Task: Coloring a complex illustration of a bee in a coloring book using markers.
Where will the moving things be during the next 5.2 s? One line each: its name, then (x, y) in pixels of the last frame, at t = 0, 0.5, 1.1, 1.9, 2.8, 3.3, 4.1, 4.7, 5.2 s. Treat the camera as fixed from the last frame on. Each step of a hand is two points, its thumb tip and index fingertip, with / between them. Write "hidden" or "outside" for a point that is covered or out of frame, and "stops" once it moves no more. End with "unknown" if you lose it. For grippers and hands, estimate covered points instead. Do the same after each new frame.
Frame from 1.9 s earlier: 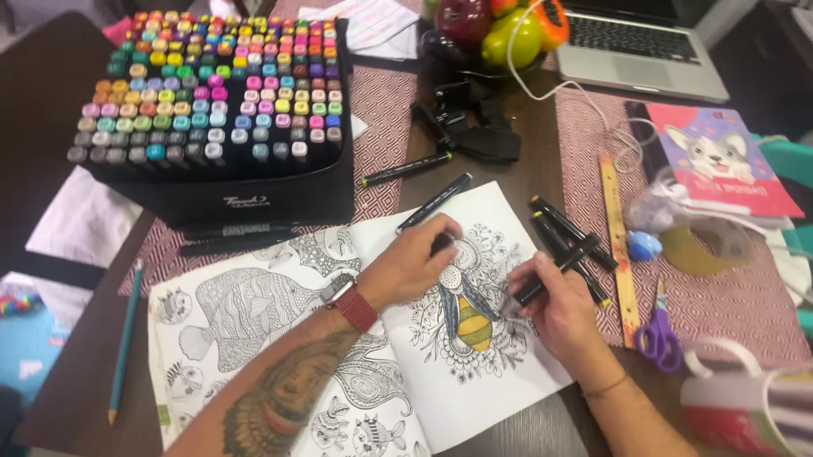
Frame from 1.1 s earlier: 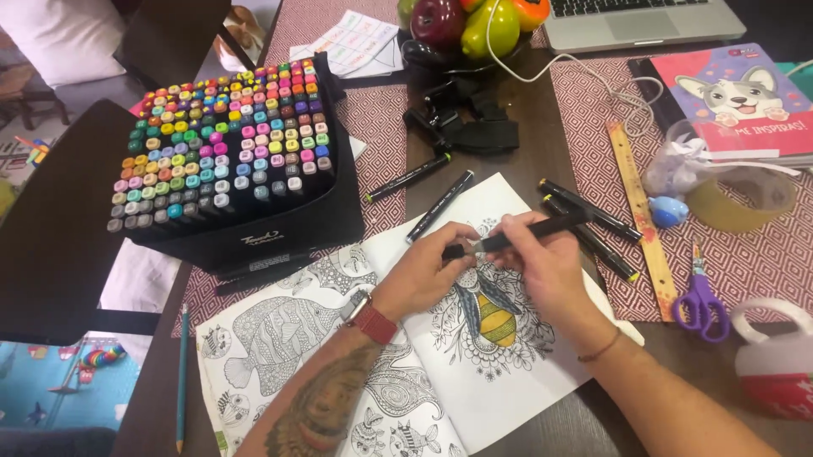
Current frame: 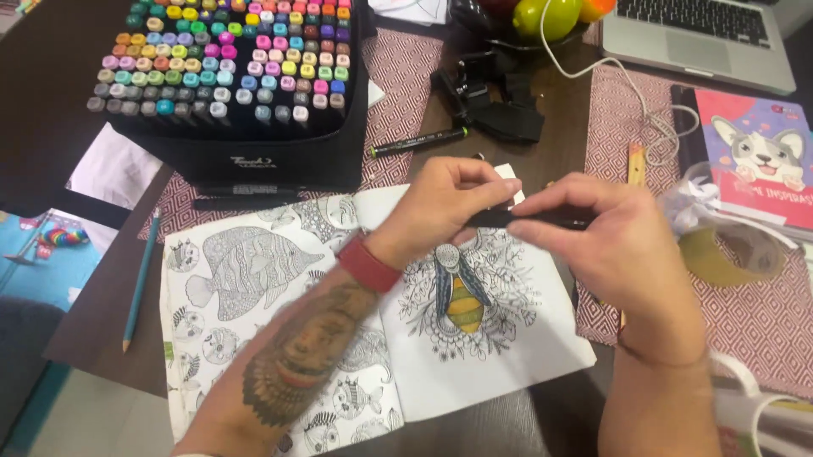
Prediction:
black marker with gray tip: (527, 220) (513, 223) (516, 184) (486, 195) (448, 173) stops
black marker with white lettering: (447, 176) (447, 176) (447, 176) (470, 178) (463, 155) (444, 155) stops
black marker with lime green end: (418, 142) (418, 142) (418, 142) (418, 142) (437, 138) (430, 142) (563, 175) (496, 222) (457, 256)
black cap of green marker: hidden hidden hidden hidden hidden hidden (509, 214) (462, 261) (449, 296)
black cap of gray marker: (480, 218) (467, 221) (468, 163) (457, 199) hidden hidden hidden hidden hidden
left hand: (508, 189)/(506, 203) (494, 184)/(490, 201) (431, 142)/(420, 153) (451, 196)/(449, 181) (435, 162)/(423, 146) (408, 159)/(406, 149) (497, 227)/(516, 214) (453, 283)/(468, 269) (430, 251)/(448, 248)
right hand: (520, 236)/(527, 218) (499, 241)/(496, 211) (516, 204)/(521, 177) (502, 196)/(521, 173) (466, 214)/(464, 204) (464, 216)/(463, 205) (554, 147)/(528, 162) (489, 197)/(479, 234) (442, 251)/(455, 274)

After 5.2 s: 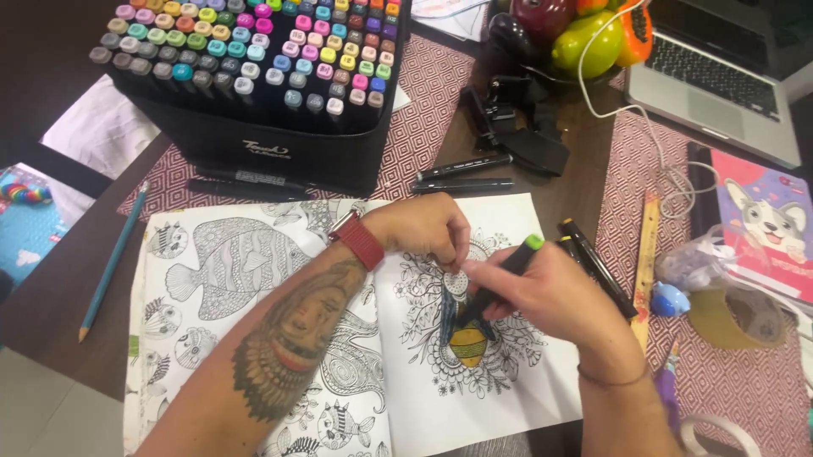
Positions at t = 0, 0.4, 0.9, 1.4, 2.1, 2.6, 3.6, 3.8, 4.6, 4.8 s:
black marker with lime green end: (500, 279) (504, 272) (512, 260) (574, 231) (633, 261) (752, 259) (540, 318) (533, 317) stops
black cap of green marker: (469, 315) (469, 302) (473, 283) (514, 240) (523, 255) (529, 265) (478, 246) stops
left hand: (445, 263)/(464, 264) (448, 262)/(463, 262) (448, 265)/(463, 261) (519, 277)/(501, 269) (537, 287)/(541, 291) (527, 294)/(517, 289) (457, 281)/(456, 262) (457, 287)/(455, 261) (455, 266)/(457, 257) (459, 273)/(457, 258)
right hand: (469, 267)/(476, 292) (475, 259)/(481, 282) (484, 249)/(489, 275) (566, 202)/(537, 219) (636, 217)/(634, 275) outside/(786, 276) (484, 319)/(483, 305) (482, 318)/(480, 302) (478, 320)/(488, 303) (477, 322)/(486, 305)

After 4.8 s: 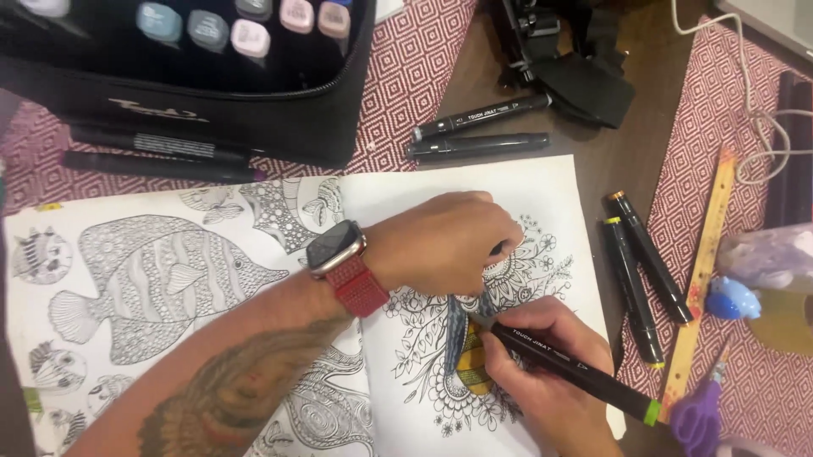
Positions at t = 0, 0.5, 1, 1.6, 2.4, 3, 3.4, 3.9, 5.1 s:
black marker with lime green end: (567, 367) (559, 356) (562, 351) (560, 357) (556, 352) (554, 358) (552, 355) stops

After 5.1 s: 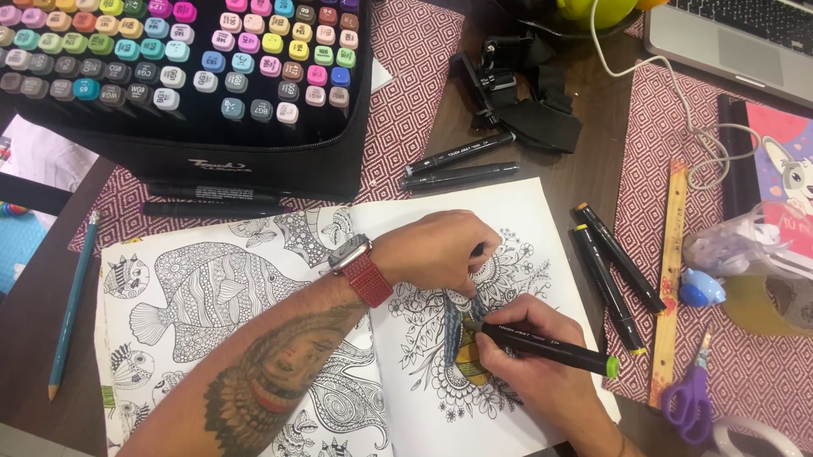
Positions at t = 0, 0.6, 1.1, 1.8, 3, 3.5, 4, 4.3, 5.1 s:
black marker with lime green end: (542, 345) (543, 344) (573, 331) (544, 350) stops
black cap of green marker: (478, 250) (480, 250) (484, 227) (466, 251) stops
left hand: (467, 299)/(457, 268) (468, 299)/(457, 266) (466, 241)/(482, 225) (442, 351)/(451, 306) (445, 342)/(453, 310) stops
right hand: (480, 347)/(487, 334) (481, 345)/(488, 332) (504, 325)/(512, 313) (479, 348)/(481, 327) (476, 344)/(483, 327) (475, 343)/(484, 328) (475, 345)/(485, 331) stops

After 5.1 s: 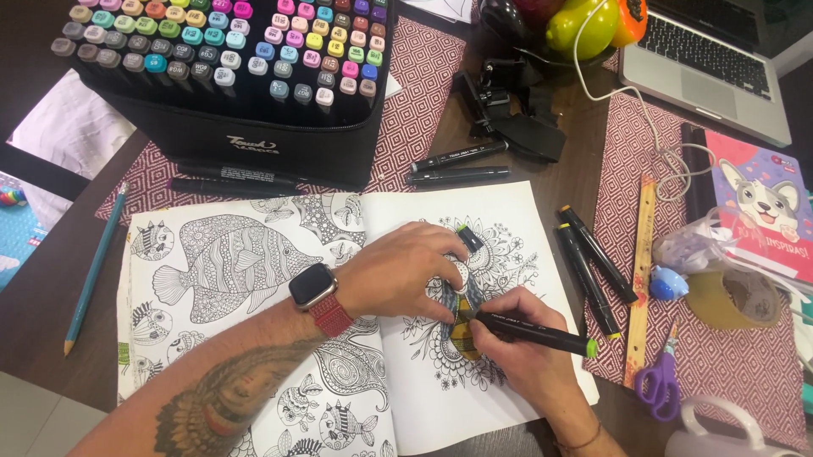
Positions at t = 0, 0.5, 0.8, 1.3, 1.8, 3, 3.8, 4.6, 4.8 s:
left hand: (447, 322)/(452, 294) (446, 299)/(449, 294) stops

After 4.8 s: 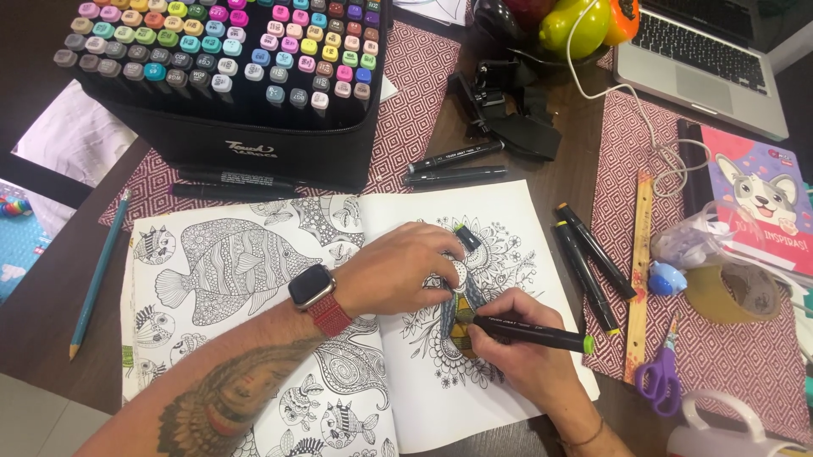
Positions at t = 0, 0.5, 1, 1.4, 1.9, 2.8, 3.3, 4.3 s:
black marker with lime green end: (527, 331) (528, 334) (530, 333) (527, 334) (526, 335) (557, 302) (562, 292) (530, 297)
left hand: (446, 297)/(447, 292) (446, 299)/(447, 292) (447, 298)/(447, 291) (445, 298)/(447, 291) (444, 296)/(446, 291) (461, 279)/(468, 262) (469, 299)/(454, 248) (446, 277)/(442, 264)
right hand: (473, 337)/(481, 325) (473, 339)/(483, 328) (475, 339)/(484, 328) (473, 339)/(480, 328) (471, 341)/(480, 330) (500, 302)/(505, 285) (503, 297)/(511, 277) (475, 304)/(483, 286)

